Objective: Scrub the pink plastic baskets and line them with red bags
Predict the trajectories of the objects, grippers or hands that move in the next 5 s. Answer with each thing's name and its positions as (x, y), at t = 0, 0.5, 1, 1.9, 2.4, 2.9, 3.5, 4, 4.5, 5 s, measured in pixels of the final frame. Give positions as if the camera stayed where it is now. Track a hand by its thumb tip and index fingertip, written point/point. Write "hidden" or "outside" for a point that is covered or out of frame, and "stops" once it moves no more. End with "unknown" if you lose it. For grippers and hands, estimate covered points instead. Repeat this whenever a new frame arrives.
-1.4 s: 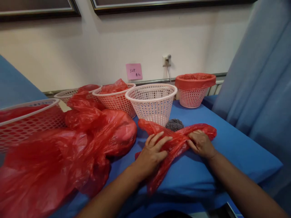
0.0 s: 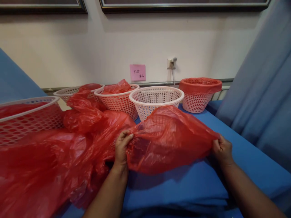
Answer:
red plastic bag: (170, 140) (201, 123) (187, 127) (152, 29) (157, 88) (163, 93) (157, 91) stops
left hand: (135, 135)/(130, 135) (126, 132)/(127, 132) (127, 130)/(126, 132) unknown
right hand: (214, 138)/(213, 143) (232, 133)/(226, 137) (225, 132)/(218, 135) (255, 17)/(229, 34) (177, 86)/(176, 82) (172, 85)/(159, 74) (182, 83)/(178, 85) (185, 98)/(181, 96) (185, 105)/(181, 104) (160, 109)/(151, 102)

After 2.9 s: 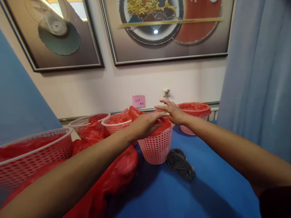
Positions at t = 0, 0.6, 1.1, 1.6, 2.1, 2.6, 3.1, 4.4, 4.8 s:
red plastic bag: (159, 124) (155, 120) (155, 121) (153, 122) (153, 122) (157, 125) (156, 124) (160, 125) (159, 125)
left hand: (160, 124)/(168, 116) (145, 123)/(149, 123) (147, 137)/(150, 136) (143, 140)/(146, 139) (144, 142)/(147, 137) (140, 125)/(136, 123) (134, 126)/(132, 127) (142, 141)/(143, 139) (153, 140)/(148, 139)
right hand: (166, 116)/(155, 109) (175, 113)/(172, 115) (179, 126)/(176, 124) (180, 132)/(176, 130) (158, 137)/(150, 131) (173, 135)/(165, 134) (179, 133)/(173, 133) (162, 140)/(163, 140) (174, 134)/(171, 131)

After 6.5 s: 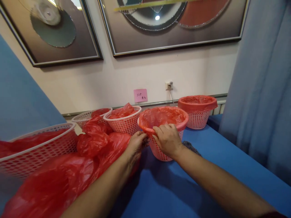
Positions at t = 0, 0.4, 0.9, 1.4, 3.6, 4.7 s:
left hand: (148, 135)/(146, 134) (145, 120)/(138, 119) (136, 127)/(136, 125) (139, 128)/(140, 124) (139, 125)/(135, 118) (145, 129)/(149, 126)
right hand: (155, 134)/(154, 130) (158, 137)/(155, 128) (157, 136)/(155, 128) (161, 135)/(160, 132) (175, 128)/(174, 127) (183, 127)/(180, 117)

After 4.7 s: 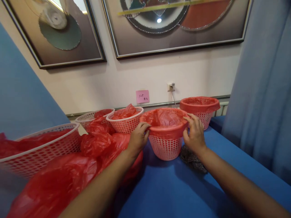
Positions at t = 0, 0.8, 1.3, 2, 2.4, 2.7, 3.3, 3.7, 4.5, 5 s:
red plastic bag: (165, 122) (164, 121) (164, 120) (158, 121) (157, 119) (157, 120) (155, 120) (156, 118) (160, 108) (162, 107)
pink plastic basket: (165, 142) (165, 141) (164, 141) (158, 141) (156, 140) (157, 141) (156, 140) (157, 137) (162, 121) (163, 120)
left hand: (148, 129)/(152, 127) (149, 135)/(146, 133) (144, 126)/(146, 129) (152, 121)/(146, 121) (148, 119)/(142, 119) (140, 112)/(141, 113) (141, 135)/(136, 128) (154, 155)/(156, 151) (160, 161)/(163, 162) (161, 165)/(164, 164)
right hand: (186, 128)/(182, 118) (171, 131)/(171, 129) (178, 130)/(175, 125) (161, 132)/(165, 134) (160, 131)/(165, 134) (160, 131)/(164, 133) (162, 133)/(162, 123) (167, 129)/(163, 122) (171, 114)/(169, 110) (174, 113)/(171, 107)

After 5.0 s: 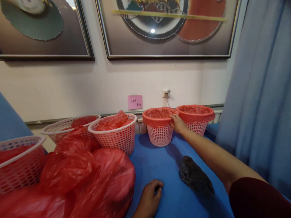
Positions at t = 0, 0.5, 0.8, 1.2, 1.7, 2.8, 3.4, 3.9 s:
pink plastic basket: (160, 130) (163, 136) stops
pink plastic basket: (20, 163) (20, 163) (20, 163) (20, 163) outside outside (135, 113) (192, 182)
red plastic bag: (14, 153) (14, 153) (14, 153) (14, 153) (14, 153) outside (110, 120) (181, 172)
left hand: (160, 190)/(164, 189) (164, 198)/(169, 194) outside/(164, 194) outside/(43, 197) outside outside (58, 213)/outside outside
right hand: (172, 123)/(169, 116) (165, 174)/(165, 161) (165, 193)/(160, 184) (165, 200)/(159, 196) (164, 200)/(159, 197) (164, 201)/(159, 198) (174, 174)/(174, 161) outside/(233, 204)

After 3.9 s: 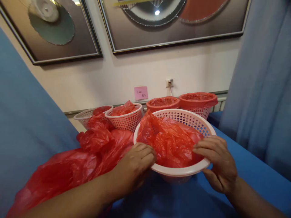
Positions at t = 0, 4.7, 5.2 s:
pink plastic basket: (175, 145) (174, 160) (183, 138)
dark gray scrubbing cloth: (196, 156) (196, 156) (197, 146)
left hand: (153, 165)/(156, 170) (150, 145)/(152, 131) (173, 157)/(169, 149)
right hand: (205, 169)/(197, 155) (216, 151)/(212, 141) (193, 151)/(193, 142)

